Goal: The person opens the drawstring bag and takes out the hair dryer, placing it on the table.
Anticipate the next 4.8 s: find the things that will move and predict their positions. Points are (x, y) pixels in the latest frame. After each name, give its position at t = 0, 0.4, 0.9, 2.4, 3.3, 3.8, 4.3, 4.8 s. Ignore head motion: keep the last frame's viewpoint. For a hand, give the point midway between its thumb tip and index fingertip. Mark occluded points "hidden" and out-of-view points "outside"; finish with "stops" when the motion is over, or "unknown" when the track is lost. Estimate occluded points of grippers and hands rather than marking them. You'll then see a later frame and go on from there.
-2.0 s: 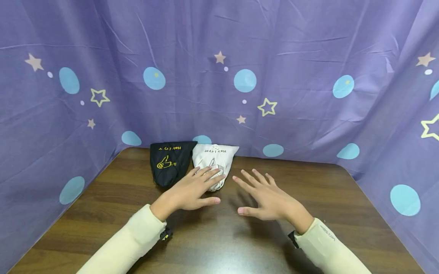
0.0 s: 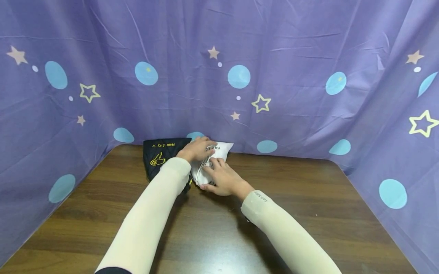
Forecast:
white drawstring bag: (209, 162) (208, 161) (208, 161) (209, 164) (213, 166) (214, 168) (219, 170) (225, 173)
left hand: (211, 147) (211, 147) (211, 147) (214, 149) (217, 152) (219, 153) (224, 155) (229, 156)
right hand: (196, 177) (196, 177) (196, 178) (199, 181) (204, 184) (208, 186) (212, 189) (219, 192)

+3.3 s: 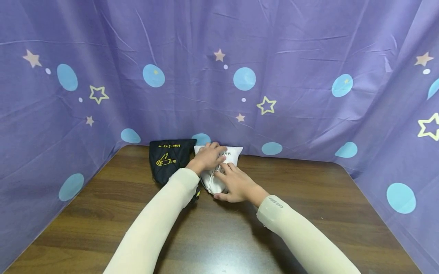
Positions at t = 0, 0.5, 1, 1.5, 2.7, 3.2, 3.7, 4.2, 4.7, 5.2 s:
white drawstring bag: (217, 167) (219, 169) (224, 171) (230, 174) (243, 180) (248, 182) (255, 183) (261, 185) (267, 186) (267, 186)
left hand: (222, 153) (224, 154) (228, 156) (234, 157) (246, 163) (253, 165) (259, 167) (265, 168) (270, 169) (269, 169)
right hand: (209, 185) (212, 187) (217, 190) (224, 193) (242, 201) (249, 203) (256, 205) (263, 206) (269, 209) (270, 211)

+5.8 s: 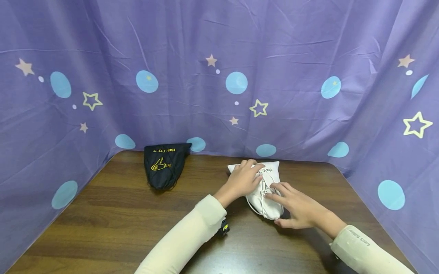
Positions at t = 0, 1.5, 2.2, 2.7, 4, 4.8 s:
white drawstring bag: (261, 186) (258, 169) (262, 167) (265, 164) stops
left hand: (258, 171) (257, 178) (256, 170) (256, 164) (255, 159) (256, 158)
right hand: (265, 208) (260, 174) (260, 166) (267, 164) (263, 161) (261, 159)

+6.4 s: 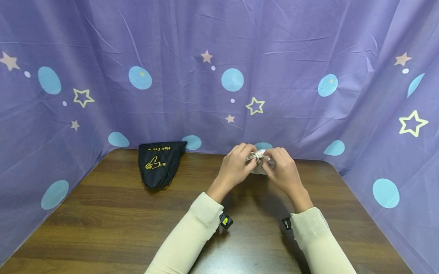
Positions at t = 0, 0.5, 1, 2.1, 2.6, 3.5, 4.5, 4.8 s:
left hand: (249, 156) (247, 157) (245, 156) (240, 155) (239, 158) (239, 155) stops
right hand: (261, 157) (261, 156) (265, 155) (271, 156) (272, 157) (276, 158) stops

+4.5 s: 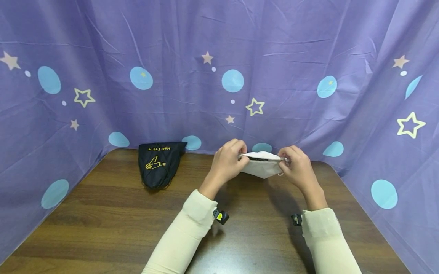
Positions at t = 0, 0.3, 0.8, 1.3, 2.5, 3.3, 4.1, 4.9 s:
left hand: (238, 156) (238, 154) (237, 156) (236, 155) (234, 155) (231, 158) (232, 162) (235, 175)
right hand: (277, 159) (277, 158) (278, 159) (281, 158) (284, 159) (284, 161) (284, 164) (282, 176)

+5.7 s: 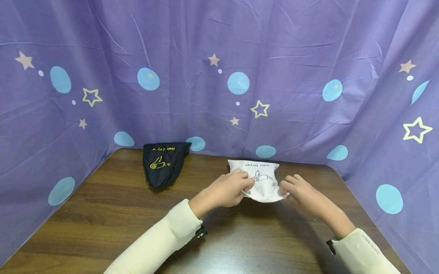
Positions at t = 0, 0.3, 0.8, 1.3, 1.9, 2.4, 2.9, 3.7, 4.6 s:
white drawstring bag: (259, 180) (257, 185) (256, 189) (256, 189) (256, 188) (258, 187) (258, 186) stops
left hand: (235, 191) (235, 200) (232, 207) (236, 204) (239, 197) (240, 193) (238, 193) (237, 194) (238, 180)
right hand: (282, 196) (280, 204) (279, 211) (279, 214) (263, 219) (246, 227) (253, 216) (252, 202) (249, 201)

